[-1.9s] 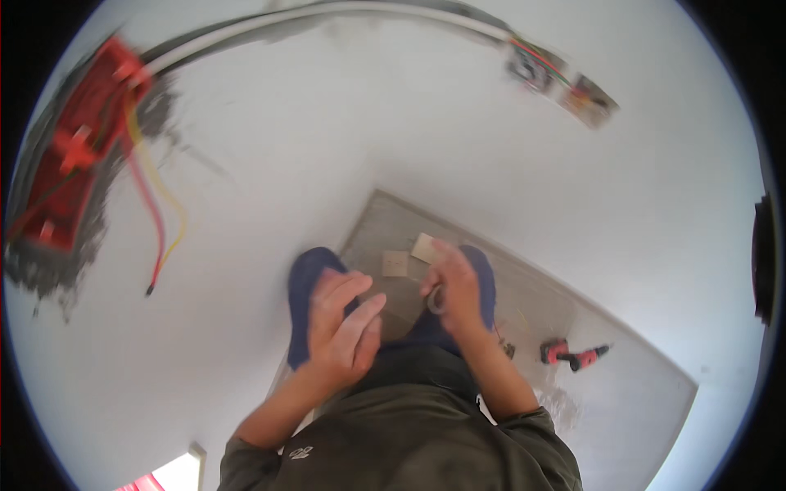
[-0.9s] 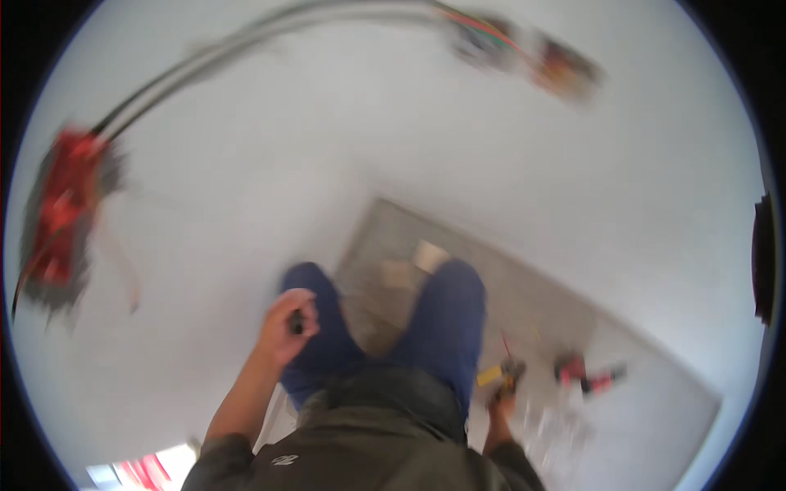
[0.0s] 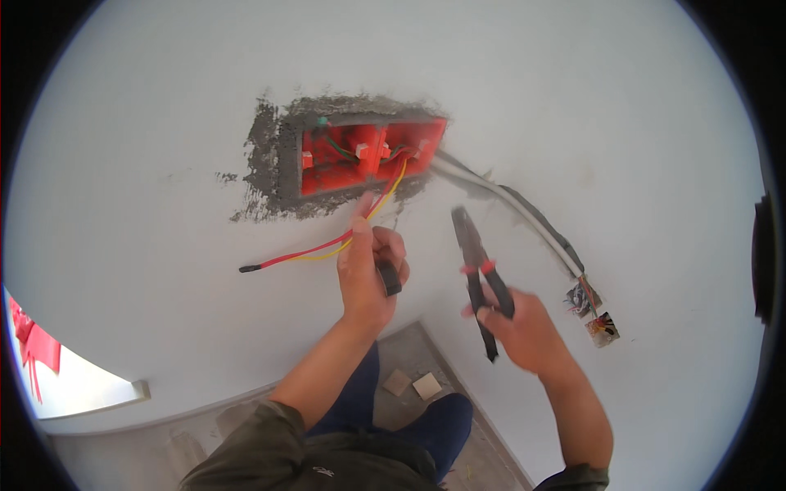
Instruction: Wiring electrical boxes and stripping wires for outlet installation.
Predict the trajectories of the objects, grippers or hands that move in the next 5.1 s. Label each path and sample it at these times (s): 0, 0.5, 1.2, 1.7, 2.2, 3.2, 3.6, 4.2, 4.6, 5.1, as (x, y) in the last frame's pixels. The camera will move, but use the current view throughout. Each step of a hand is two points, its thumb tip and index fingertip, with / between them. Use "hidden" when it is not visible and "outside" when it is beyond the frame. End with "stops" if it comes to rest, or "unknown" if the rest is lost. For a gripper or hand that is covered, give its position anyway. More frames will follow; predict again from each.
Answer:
black electrical tape roll: (388, 277) (388, 266) (389, 268) (391, 267) (418, 291) (441, 292) (393, 286) hidden hidden hidden
black and red pliers: (478, 266) (457, 199) (446, 180) (446, 196) (450, 200) (463, 240) (452, 353) (483, 437) hidden hidden
taped red and yellow wire pair: (344, 239) (347, 236) (349, 240) (352, 238) (371, 247) (371, 247) (356, 241) (390, 270) (382, 255) (382, 255)
taped red, green and yellow wire bundle: (332, 141) (332, 141) (337, 127) (348, 152) (330, 136) (330, 136) (330, 136) (330, 136) (330, 136) (330, 143)
left hand: (354, 220)/(373, 197) (370, 218)/(383, 200) (375, 221)/(388, 204) (376, 220)/(389, 202) (418, 231)/(428, 221) (469, 258)/(483, 245) (402, 243)/(404, 214) (410, 248)/(421, 224) (332, 240)/(353, 206) (342, 142)/(345, 124)
right hand: (484, 311)/(479, 309) (471, 243)/(495, 257) (464, 215)/(490, 235) (449, 235)/(450, 259) (451, 247)/(467, 265) (464, 283)/(477, 255) (444, 380)/(437, 384) (475, 452)/(468, 450) (431, 480)/(430, 487) (477, 409)/(477, 407)

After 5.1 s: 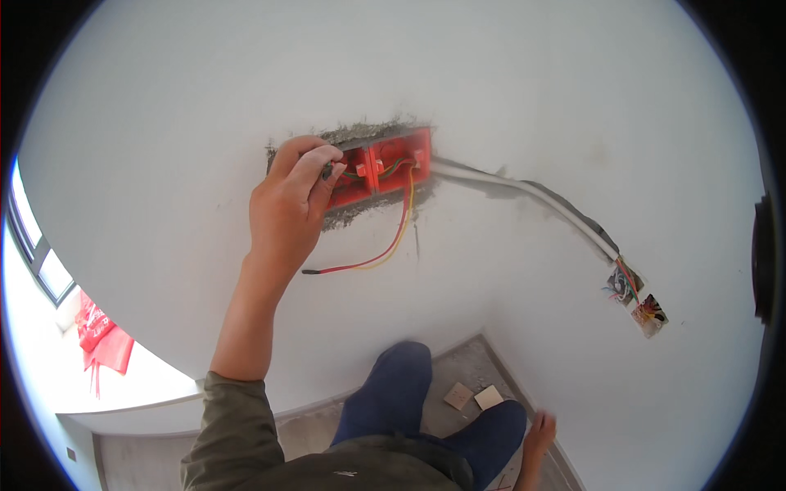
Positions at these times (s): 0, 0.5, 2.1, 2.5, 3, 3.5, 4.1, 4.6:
black electrical tape roll: hidden hidden hidden hidden (343, 223) (375, 349) (361, 319) (391, 392)
taped red and yellow wire pair: (387, 253) (387, 253) (387, 253) (387, 253) (387, 253) (391, 253) (413, 257) (413, 257)
taped red, green and yellow wire bundle: (335, 169) (340, 190) (349, 189) (347, 195) (324, 164) (325, 157) stops
left hand: (339, 166)/(337, 154) (326, 207)/(328, 188) (326, 225)/(333, 204) (343, 239)/(336, 203) (312, 170)/(311, 143) (377, 308)/(387, 286) (384, 309)/(390, 284) (423, 376)/(429, 368)
right hand: (533, 421)/(535, 419) (417, 180)/(413, 170) (447, 202)/(419, 168) (444, 217)/(422, 176) (417, 241)/(428, 214) (409, 241)/(400, 239) (456, 290)/(449, 278) (539, 399)/(534, 390)

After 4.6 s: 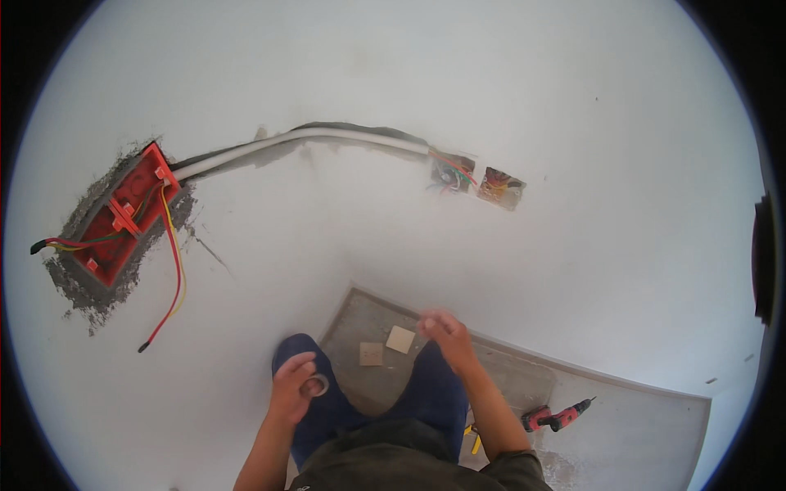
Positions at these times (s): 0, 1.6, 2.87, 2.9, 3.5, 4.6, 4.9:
black electrical tape roll: (314, 385) (491, 414) stops
yellow-handled wire stripper: (474, 436) (464, 436) (522, 353) (515, 351) (498, 265) (487, 303) (457, 240)
thick red wire: (456, 169) (456, 169) (456, 169) (456, 169) (463, 198) (439, 183) (447, 185)
thick green wire: hidden hidden (461, 224) (461, 224) (460, 200) (453, 176) (453, 176)
left hand: (308, 366)/(309, 356) (356, 257)/(360, 250) (403, 227)/(411, 225) (404, 224)/(412, 224) (440, 196)/(455, 186) (427, 186)/(433, 189) (432, 191)/(437, 192)
right hand: (430, 321)/(421, 314) (456, 434)/(481, 443) (530, 351)/(520, 319) (519, 351)/(512, 320) (479, 277)/(479, 240) (456, 307)/(476, 267) (446, 264)/(466, 224)

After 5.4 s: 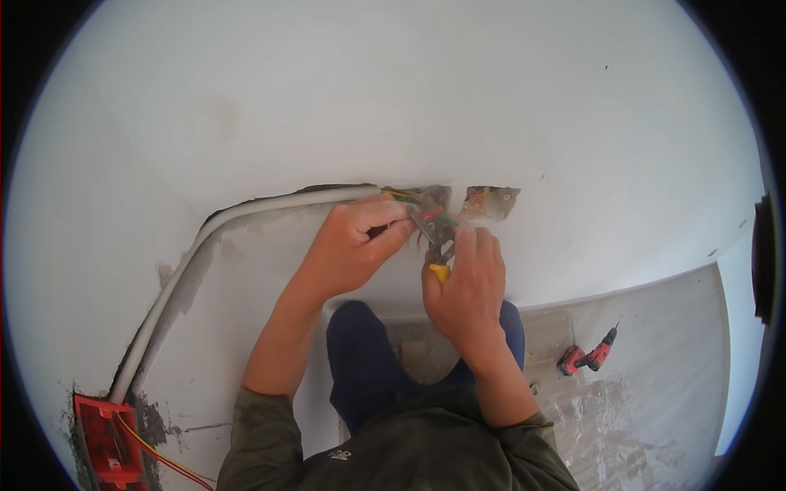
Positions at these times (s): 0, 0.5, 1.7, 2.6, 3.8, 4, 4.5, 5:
yellow-handled wire stripper: (438, 248) (432, 246) (435, 232) (470, 270) (443, 252) (434, 248) (434, 246) (438, 242)
thick red wire: (425, 215) (426, 217) (426, 206) (390, 209) (400, 174) stops
thick green wire: (448, 221) (448, 221) (448, 221) (448, 221) (428, 217) (432, 220) stops
left hand: (404, 226)/(410, 224) (402, 228)/(409, 227) (412, 234)/(407, 231) (415, 240)/(430, 220) (408, 226)/(417, 208) (406, 229)/(416, 209) (406, 230)/(414, 210) (413, 243)/(418, 199)
right hand: (432, 267)/(451, 216) (429, 264)/(447, 214) (435, 241)/(445, 208) (458, 277)/(471, 248) (440, 270)/(455, 223) (437, 264)/(449, 217) (437, 262)/(447, 214) (444, 253)/(450, 216)

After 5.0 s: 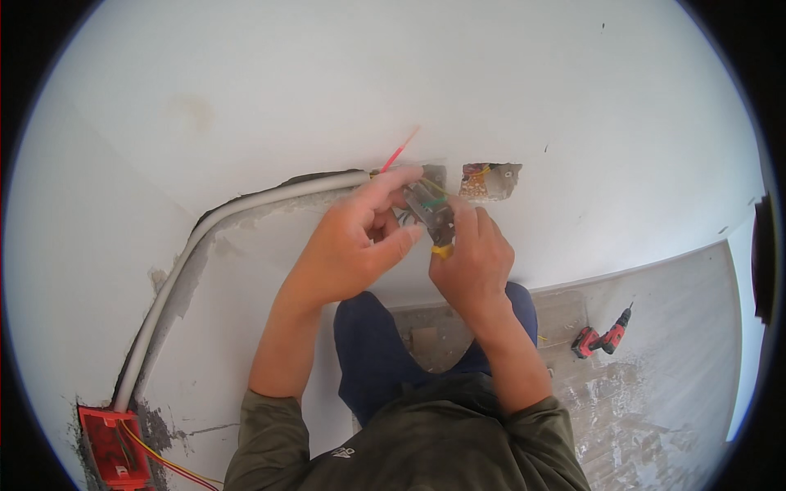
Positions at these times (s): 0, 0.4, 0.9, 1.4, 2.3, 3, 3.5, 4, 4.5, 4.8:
yellow-handled wire stripper: (440, 226) (435, 228) (512, 286) (543, 392) (450, 253) (474, 265) (473, 257) (464, 249) (466, 234) (454, 233)
thick green wire: (431, 205) (429, 204) (400, 193) stops
thin red wire: hidden hidden (417, 221) (417, 221) (413, 222) (448, 219) (442, 219) (439, 212) (442, 207) (435, 209)
left hand: (410, 228)/(414, 181) (421, 235)/(417, 190) (396, 243)/(386, 203) (366, 254)/(378, 250) (371, 250)/(376, 235) (422, 230)/(432, 211) (426, 224)/(432, 210) stops
right hand: (447, 237)/(451, 198) (436, 239)/(441, 205) (501, 283)/(518, 258) (534, 385)/(532, 385) (457, 274)/(448, 240) (495, 277)/(454, 288) (473, 272)/(481, 223) (458, 266)/(466, 220) (462, 258)/(476, 207) (451, 256)/(466, 207)

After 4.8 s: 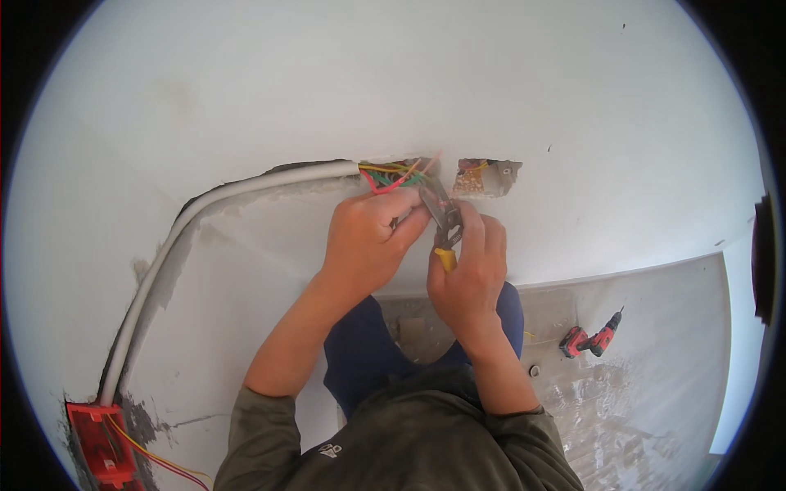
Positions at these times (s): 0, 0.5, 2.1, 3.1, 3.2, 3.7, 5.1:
yellow-handled wire stripper: (446, 227) (442, 226) (461, 293) (456, 271) (455, 272) (467, 274) (424, 243)
thin red wire: (427, 203) (434, 202) (421, 210) (421, 210) (421, 209) (430, 229) (428, 208)
left hand: (417, 212)/(424, 199) (414, 211)/(422, 199) (371, 245)/(376, 223) (392, 243)/(408, 224) (391, 238)/(409, 215) (425, 231)/(425, 222) (407, 227)/(424, 210)
right hand: (442, 251)/(461, 201) (440, 246)/(457, 199) (458, 297)/(466, 257) (452, 288)/(461, 243) (452, 290)/(461, 246) (459, 284)/(469, 249) (406, 251)/(433, 224)

